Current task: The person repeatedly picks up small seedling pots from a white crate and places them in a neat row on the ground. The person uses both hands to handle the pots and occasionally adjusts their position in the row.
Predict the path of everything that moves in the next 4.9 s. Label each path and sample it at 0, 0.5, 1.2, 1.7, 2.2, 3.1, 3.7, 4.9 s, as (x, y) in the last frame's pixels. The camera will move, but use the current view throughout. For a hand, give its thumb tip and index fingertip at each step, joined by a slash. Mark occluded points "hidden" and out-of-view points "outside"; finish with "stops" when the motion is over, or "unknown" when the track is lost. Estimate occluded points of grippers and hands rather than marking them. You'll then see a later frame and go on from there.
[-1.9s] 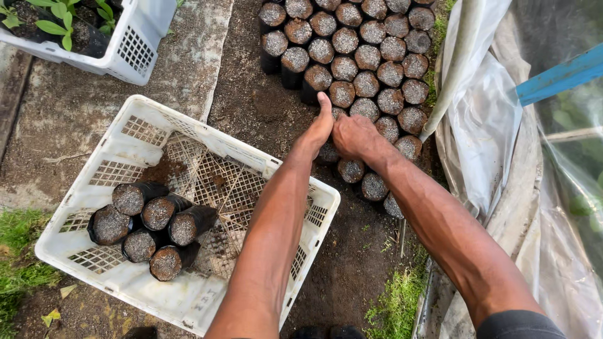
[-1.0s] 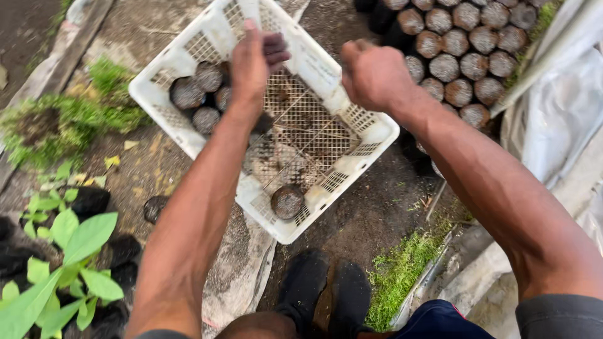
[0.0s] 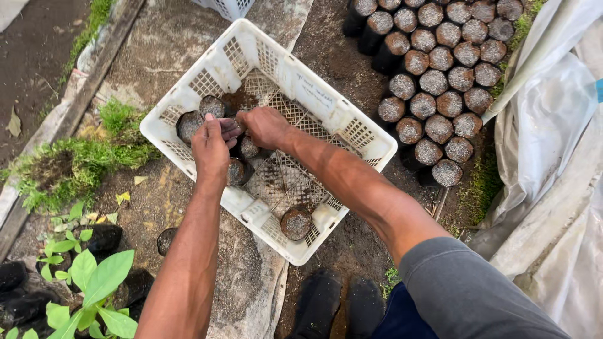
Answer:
soil-filled black seedling pot: (233, 127) (233, 125) (273, 77) (372, 36) (391, 61) (384, 65) stops
soil-filled black seedling pot: (251, 146) (253, 144) (288, 115) (364, 72) (366, 77) (369, 87) stops
soil-filled black seedling pot: (212, 152) (212, 152) (212, 152) (212, 152) (212, 152) (212, 152) (213, 151) (359, 23)
soil-filled black seedling pot: (236, 171) (236, 171) (236, 171) (236, 171) (236, 171) (236, 171) (230, 171) (344, 49)
left hand: (209, 114)/(229, 123) (211, 121)/(227, 128) (229, 72)/(245, 77) (355, 47)/(351, 55) (391, 60)/(366, 74) (220, 83)/(237, 91) (188, 125)/(206, 131) (345, 41)/(339, 48)
right hand: (252, 131)/(243, 123) (255, 128)/(239, 123) (302, 98)/(297, 85) (384, 53)/(382, 50) (391, 79)/(395, 77) (272, 122)/(267, 122) (225, 153)/(222, 156) (358, 39)/(364, 37)

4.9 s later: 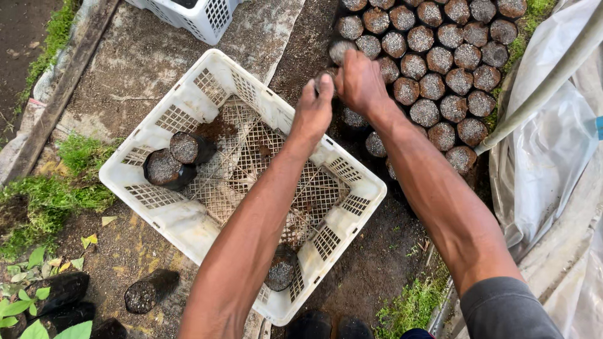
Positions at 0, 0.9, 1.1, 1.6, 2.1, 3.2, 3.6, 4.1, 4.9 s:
soil-filled black seedling pot: (342, 53) (355, 70) stops
soil-filled black seedling pot: (326, 83) (340, 99) stops
soil-filled black seedling pot: (187, 148) (187, 148) (187, 148) (187, 148) (197, 152) (311, 159) (336, 44) (325, 75) (328, 75)
soil-filled black seedling pot: (280, 271) (280, 271) (280, 271) (280, 271) (278, 271) (278, 196) (270, 120) (282, 73) (335, 37)
left hand: (327, 76)/(322, 78) (329, 93)/(334, 99) (259, 110)/(270, 115) (183, 195)/(179, 190) (270, 263)/(262, 254) (253, 191)/(258, 195) (244, 130)/(251, 140) (259, 87)/(267, 101) (320, 33)/(318, 52)
right hand: (342, 69)/(349, 67) (347, 92)/(357, 83) (308, 104)/(313, 98) (198, 153)/(219, 152) (202, 149)/(214, 151) (331, 151)/(330, 162) (362, 43)/(352, 56) (340, 72)/(346, 78) (347, 89)/(338, 71)

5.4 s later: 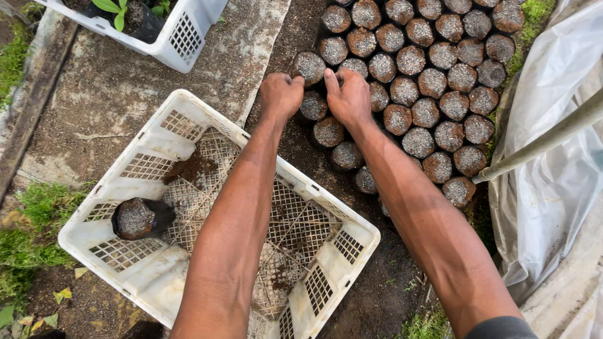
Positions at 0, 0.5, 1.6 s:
left hand: (303, 75)/(297, 88) (302, 107)/(293, 111) (302, 118)/(300, 115)
right hand: (327, 72)/(336, 89) (329, 76)/(328, 85) (318, 77)/(326, 77)

